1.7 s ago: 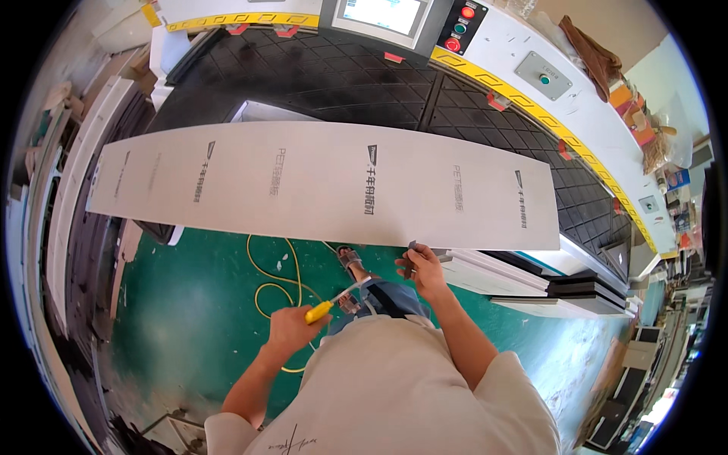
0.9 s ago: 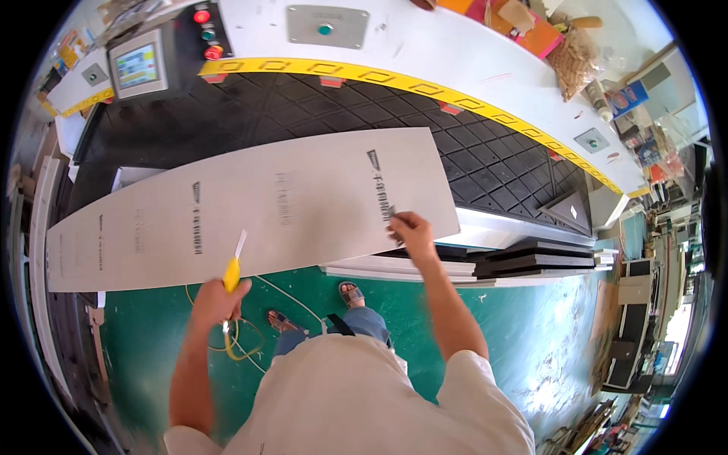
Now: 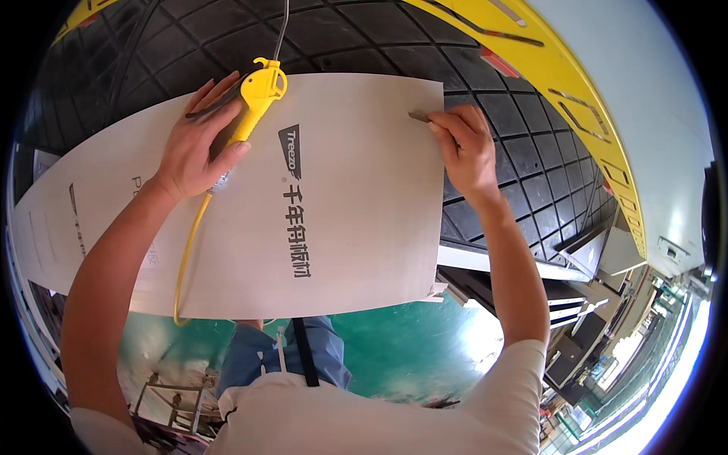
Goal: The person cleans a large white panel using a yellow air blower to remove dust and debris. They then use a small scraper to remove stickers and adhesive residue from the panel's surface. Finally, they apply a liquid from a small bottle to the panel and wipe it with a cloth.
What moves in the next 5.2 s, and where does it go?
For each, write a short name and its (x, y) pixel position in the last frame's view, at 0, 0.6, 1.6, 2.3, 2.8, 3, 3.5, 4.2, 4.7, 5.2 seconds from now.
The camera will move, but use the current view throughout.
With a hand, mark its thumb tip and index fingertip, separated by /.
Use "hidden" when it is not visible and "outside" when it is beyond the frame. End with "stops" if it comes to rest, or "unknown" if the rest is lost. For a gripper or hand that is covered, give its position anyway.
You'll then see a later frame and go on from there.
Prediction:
yellow air blower gun with hose: (260, 91) (260, 86) (252, 77) (252, 77) (253, 76) (257, 73) (251, 66) (256, 76) (256, 82) (257, 83)
small metal scraper blade: (423, 117) (456, 75) (430, 139) (425, 252) (431, 181) (412, 329) (426, 202) (357, 193) (471, 86) (450, 82)
left hand: (240, 140)/(246, 93) (233, 134)/(240, 95) (231, 116)/(232, 85) (231, 114)/(231, 81) (233, 110)/(234, 79) (234, 112)/(235, 81) (226, 106)/(229, 75) (233, 114)/(234, 81) (234, 124)/(235, 91) (239, 128)/(238, 90)
right hand: (442, 123)/(438, 118) (457, 79)/(459, 79) (453, 146)/(445, 145) (454, 254)/(436, 245) (452, 199)/(441, 192) (434, 320)/(425, 313) (446, 227)/(433, 218) (360, 206)/(363, 202) (459, 81)/(460, 82) (446, 84)/(452, 81)

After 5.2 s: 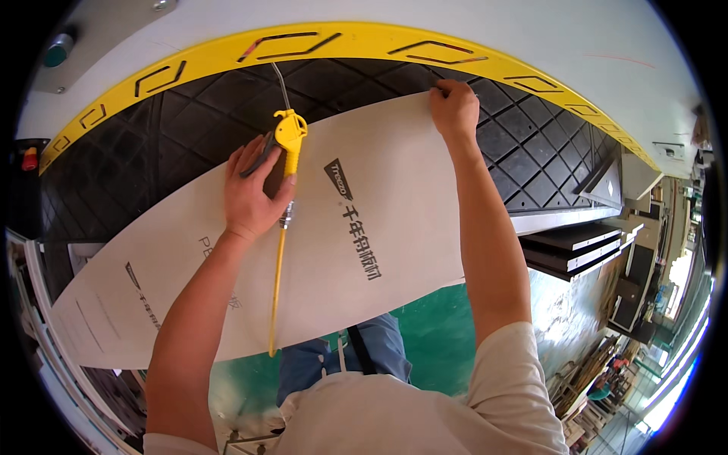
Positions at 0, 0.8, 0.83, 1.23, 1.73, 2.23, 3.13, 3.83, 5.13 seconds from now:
yellow air blower gun with hose: (291, 135) (294, 131) (295, 131) (289, 130) (293, 130) (145, 209) (128, 216) (99, 248) (73, 267)
small metal scraper blade: (438, 86) (466, 95) (477, 97) (448, 87) (395, 105) (433, 86) (220, 163) (342, 116) (170, 205)
left hand: (288, 175)/(278, 145) (294, 174)/(281, 144) (296, 174)/(282, 144) (292, 175)/(280, 145) (296, 170)/(283, 140) (157, 243)/(143, 219) (143, 244)/(128, 227) (112, 272)/(100, 256) (79, 282)/(78, 274)
right hand: (435, 89)/(438, 85) (451, 98)/(452, 97) (472, 99)/(473, 99) (442, 92)/(446, 89) (391, 104)/(389, 98) (432, 90)/(436, 87) (225, 170)/(221, 172) (339, 116)/(350, 111) (171, 211)/(168, 203)

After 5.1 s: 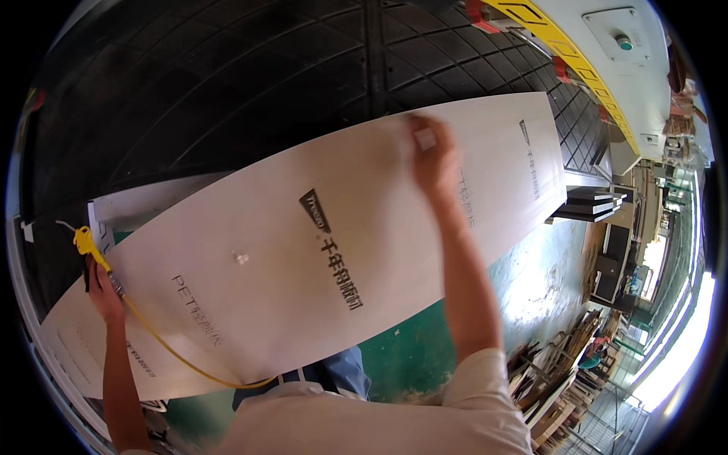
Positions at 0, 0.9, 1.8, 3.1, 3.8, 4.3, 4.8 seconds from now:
yellow air blower gun with hose: (86, 243) (85, 240) (88, 234) (92, 340) (113, 403) (87, 387) (73, 383)
small metal scraper blade: (413, 119) (496, 121) hidden (312, 145) (90, 255) (167, 203) (90, 260)
left hand: (98, 266)/(93, 255) (96, 264)/(90, 252) (99, 258)/(94, 246) (101, 348)/(105, 337) (122, 405)/(123, 401) (91, 388)/(94, 392) (78, 380)/(81, 384)
right hand: (408, 127)/(412, 117) (492, 107)/(490, 103) (228, 170)/(229, 175) (309, 141)/(321, 134) (91, 254)/(89, 254) (160, 206)/(171, 195) (89, 256)/(88, 259)

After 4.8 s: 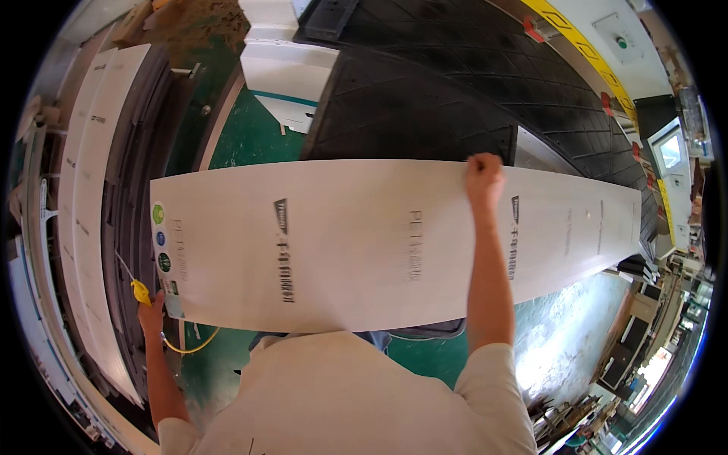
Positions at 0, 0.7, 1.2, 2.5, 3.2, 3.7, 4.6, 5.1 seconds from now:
yellow air blower gun with hose: (141, 292) (152, 275) (162, 272) (172, 267) (156, 215) (149, 221) (186, 314) (182, 323)
small metal scraper blade: (473, 162) (493, 167) (312, 152) hidden (272, 155) (523, 181) (291, 148) (166, 151)
left hand: (159, 292)/(156, 299) (166, 278)/(172, 284) (176, 280)/(182, 281) (179, 278)/(184, 280) (171, 218)/(177, 217) (163, 219)/(166, 224) (190, 312)/(194, 309) (187, 313)/(195, 311)
right hand: (473, 158)/(475, 160) (490, 166)/(497, 165) (313, 159)/(314, 157) (159, 184)/(160, 187) (273, 158)/(275, 156) (519, 178)/(522, 186) (168, 171)/(168, 171) (168, 152)/(170, 151)

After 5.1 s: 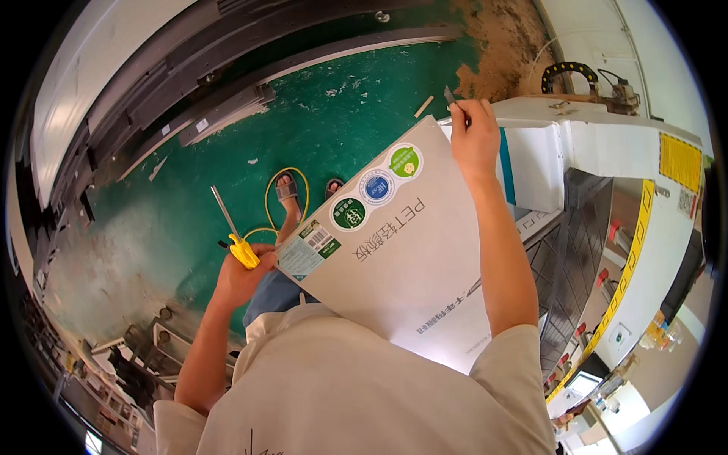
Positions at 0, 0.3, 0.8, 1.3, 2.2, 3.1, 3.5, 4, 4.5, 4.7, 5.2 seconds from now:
yellow air blower gun with hose: (243, 253) (244, 261) (250, 262) (252, 262) (252, 271) (184, 285) (178, 294) (197, 293) (260, 336) (260, 338) (301, 368)
small metal scraper blade: (452, 99) (445, 118) (440, 108) (374, 160) hidden hidden hidden (244, 297) (371, 227) (359, 231) (262, 249)
left hand: (271, 254)/(272, 249) (277, 261)/(277, 253) (283, 262)/(283, 254) (285, 262)/(284, 254) (286, 266)/(288, 252) (202, 271)/(205, 263) (183, 295)/(179, 288) (203, 297)/(192, 284) (263, 344)/(251, 346) (265, 346)/(256, 347) (306, 370)/(297, 364)
right hand: (456, 107)/(457, 109) (441, 123)/(443, 113) (441, 119)/(444, 113) (377, 171)/(375, 173) (410, 140)/(409, 138) (286, 255)/(281, 250) (251, 286)/(247, 285) (253, 288)/(254, 286) (368, 226)/(374, 211) (355, 229)/(355, 219) (276, 249)/(268, 246)

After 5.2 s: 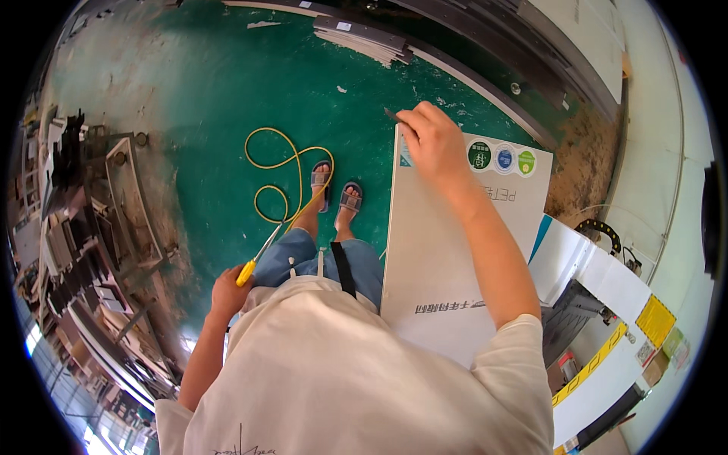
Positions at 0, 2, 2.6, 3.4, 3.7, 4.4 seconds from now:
yellow air blower gun with hose: (246, 273) (251, 293) (248, 290) (247, 303) (243, 319) (270, 341)
small metal scraper blade: (394, 116) (398, 119) (394, 151) (379, 353) (376, 363) (370, 382)
left hand: (251, 279)/(244, 267) (259, 298)/(253, 290) (257, 296)/(251, 291) (252, 311)/(248, 305) (249, 326)/(245, 319) (276, 348)/(271, 341)
right hand: (404, 127)/(402, 119) (407, 130)/(404, 128) (406, 167)/(398, 159) (388, 355)/(382, 351) (418, 233)/(420, 226) (378, 388)/(377, 389)

